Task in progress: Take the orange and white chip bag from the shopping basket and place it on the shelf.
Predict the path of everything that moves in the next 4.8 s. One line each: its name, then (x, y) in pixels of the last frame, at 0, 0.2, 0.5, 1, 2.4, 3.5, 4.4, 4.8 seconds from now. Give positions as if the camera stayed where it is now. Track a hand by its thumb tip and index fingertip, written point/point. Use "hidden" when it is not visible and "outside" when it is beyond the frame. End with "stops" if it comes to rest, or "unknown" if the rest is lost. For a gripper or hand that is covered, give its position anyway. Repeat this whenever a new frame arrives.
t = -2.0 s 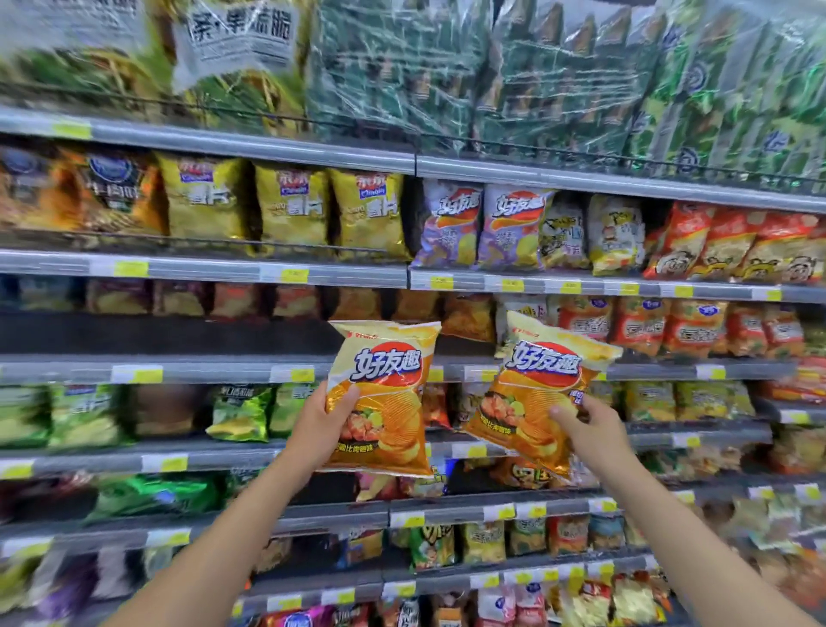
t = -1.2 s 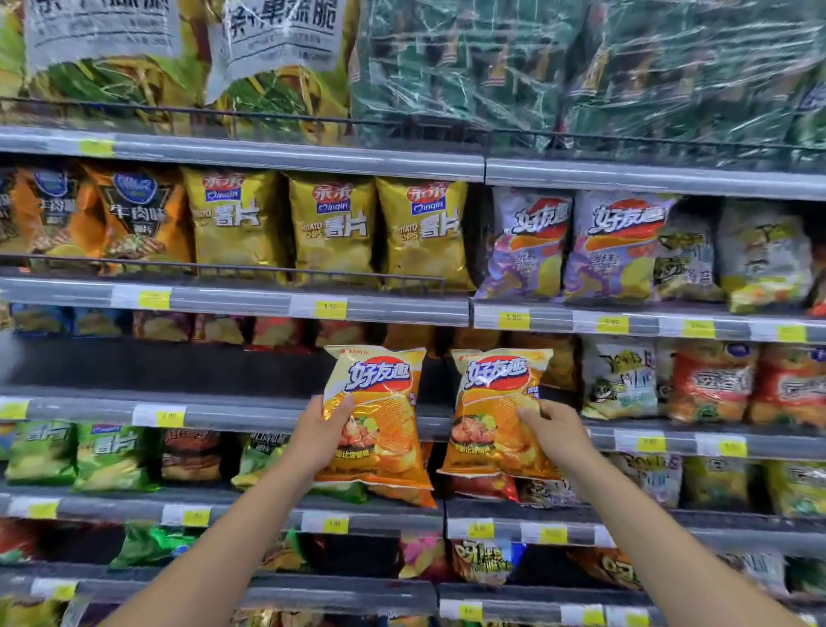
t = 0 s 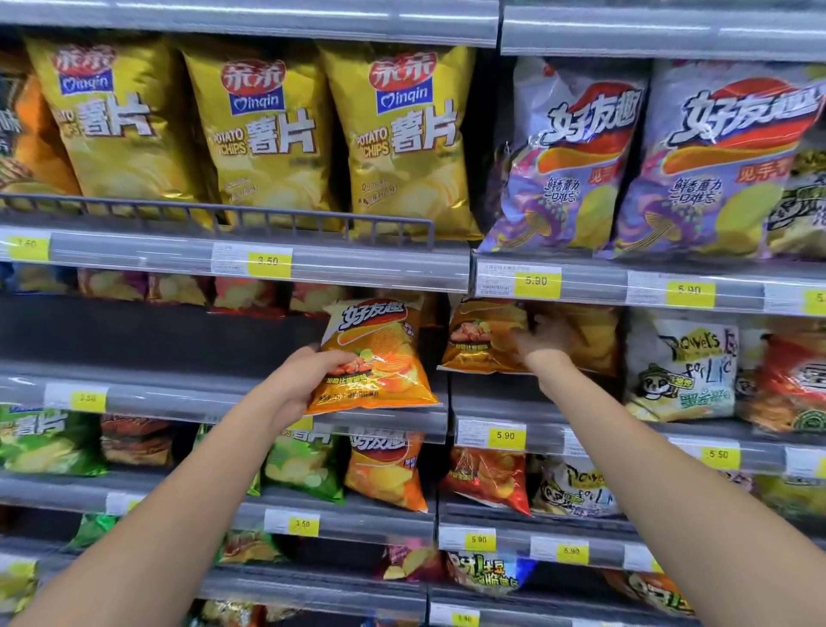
orange and white chip bag: (374, 354) (372, 355) (371, 355) (369, 356) (483, 355) (477, 339) (487, 331) (487, 331)
left hand: (359, 360)/(350, 362) (359, 360)/(352, 361) (357, 358)/(349, 357) (356, 357)/(349, 353) (473, 350)/(452, 326) (455, 376)/(478, 366) (499, 431)/(494, 390) (593, 614)/(588, 521)
right hand: (505, 329)/(516, 323) (480, 355)/(483, 353) (465, 361)/(471, 370) (451, 355)/(464, 357) (510, 351)/(533, 340) (499, 376)/(498, 378) (537, 425)/(552, 386) outside/(739, 587)

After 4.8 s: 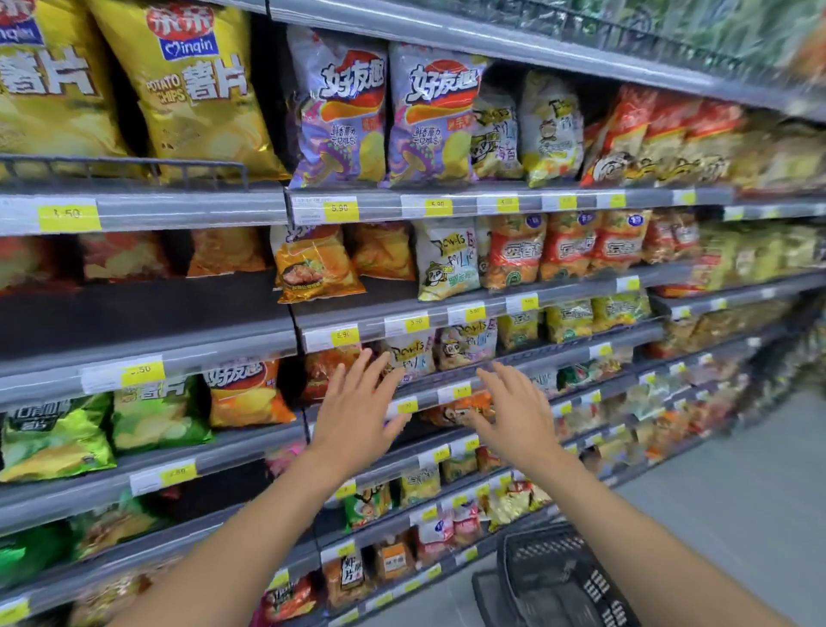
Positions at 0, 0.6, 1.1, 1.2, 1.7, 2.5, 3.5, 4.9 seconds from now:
orange and white chip bag: hidden outside outside outside outside outside (669, 584) (685, 508)
orange and white chip bag: hidden hidden hidden hidden hidden outside outside (825, 563)
left hand: (410, 407)/(402, 361) (669, 538)/(657, 480) outside/(821, 583) outside outside/(802, 599) outside (695, 569)/(696, 562) (713, 499)/(706, 489)
right hand: (465, 405)/(478, 366) (772, 578)/(786, 534) outside outside outside outside outside outside

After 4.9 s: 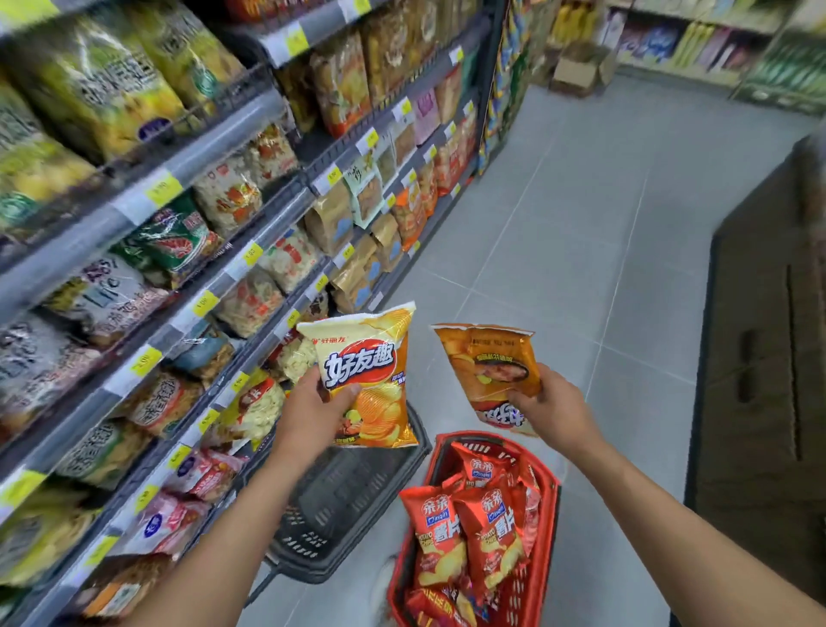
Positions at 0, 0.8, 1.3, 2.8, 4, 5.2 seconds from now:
orange and white chip bag: (493, 376) (123, 345) hidden hidden hidden hidden
right hand: (511, 394)/(513, 381) (74, 452)/(114, 401) unknown

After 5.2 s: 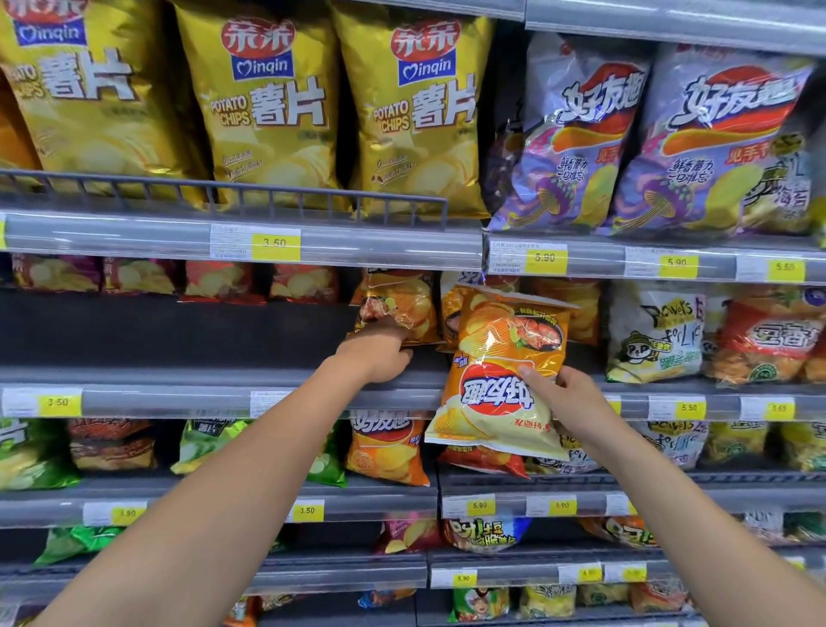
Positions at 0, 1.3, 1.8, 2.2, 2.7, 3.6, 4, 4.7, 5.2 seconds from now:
orange and white chip bag: (467, 300) (467, 300) (467, 300) (467, 300) (467, 300) (467, 300) (467, 300) (467, 300) (485, 311)
orange and white chip bag: (503, 371) (490, 405) (503, 375) (516, 389) (437, 389) (412, 323) (403, 318) (402, 307) (405, 314)
left hand: (410, 349)/(409, 337) (465, 380)/(462, 346) (454, 380)/(447, 370) (467, 410)/(462, 394) (377, 402)/(382, 384) (369, 346)/(378, 335) (376, 363)/(394, 362) (379, 354)/(393, 339) (401, 328)/(342, 293)
right hand: (519, 363)/(525, 380) (517, 390)/(518, 349) (607, 394)/(624, 376) (507, 423)/(516, 401) (450, 402)/(447, 395) (436, 337)/(462, 333) (416, 362)/(418, 352) (404, 356)/(412, 345) (485, 331)/(525, 308)

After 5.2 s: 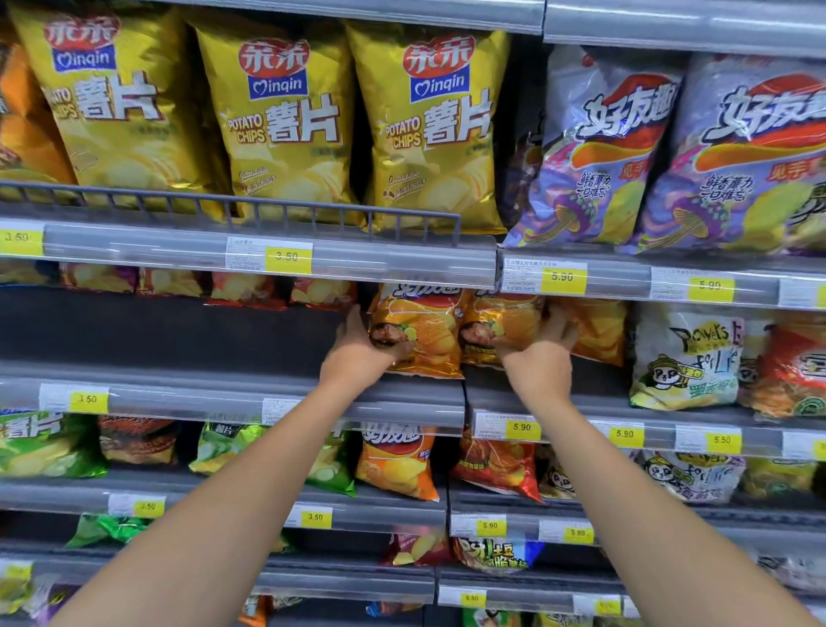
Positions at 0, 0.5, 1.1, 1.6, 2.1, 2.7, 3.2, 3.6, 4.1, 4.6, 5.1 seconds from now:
orange and white chip bag: (418, 327) (417, 328) (416, 321) (419, 324) (401, 320) stops
left hand: (413, 341)/(357, 303) (395, 338)/(362, 343) (422, 352)/(366, 333) (419, 365)/(365, 328) (400, 389)/(372, 349) outside/(529, 531) outside unknown
right hand: (500, 347)/(543, 325) (519, 351)/(550, 348) (510, 355)/(553, 342) (503, 355)/(546, 339) (519, 389)/(571, 361) outside unknown

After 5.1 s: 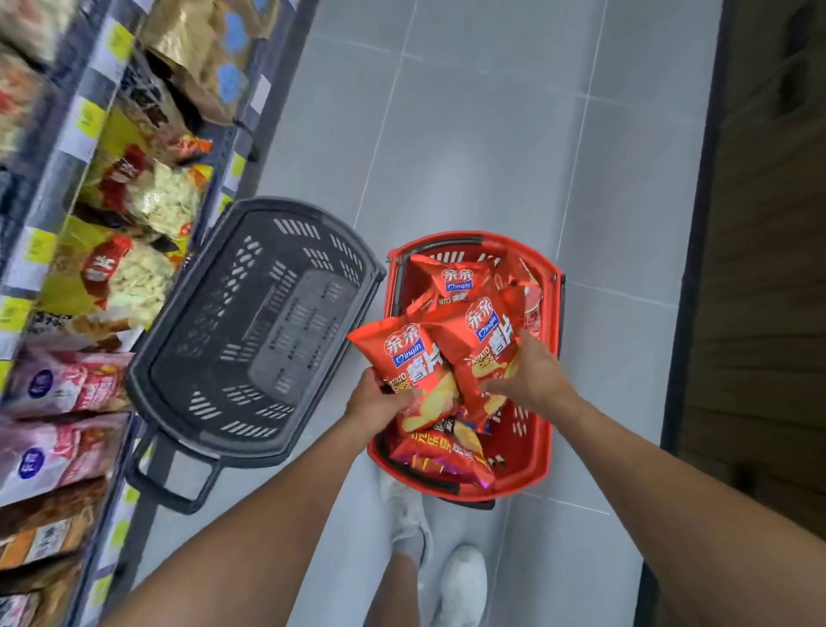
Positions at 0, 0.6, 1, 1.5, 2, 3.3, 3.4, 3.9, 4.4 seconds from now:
red potato chip bag: (408, 368) (405, 367) (392, 336) (257, 90) hidden hidden hidden hidden hidden
red potato chip bag: (479, 346) (486, 350) (506, 318) hidden hidden hidden hidden hidden hidden
left hand: (420, 396)/(391, 375) (417, 382)/(391, 358) (397, 369)/(362, 332) unknown
right hand: (468, 388)/(512, 337) (486, 383)/(510, 348) (506, 373)/(538, 326) unknown

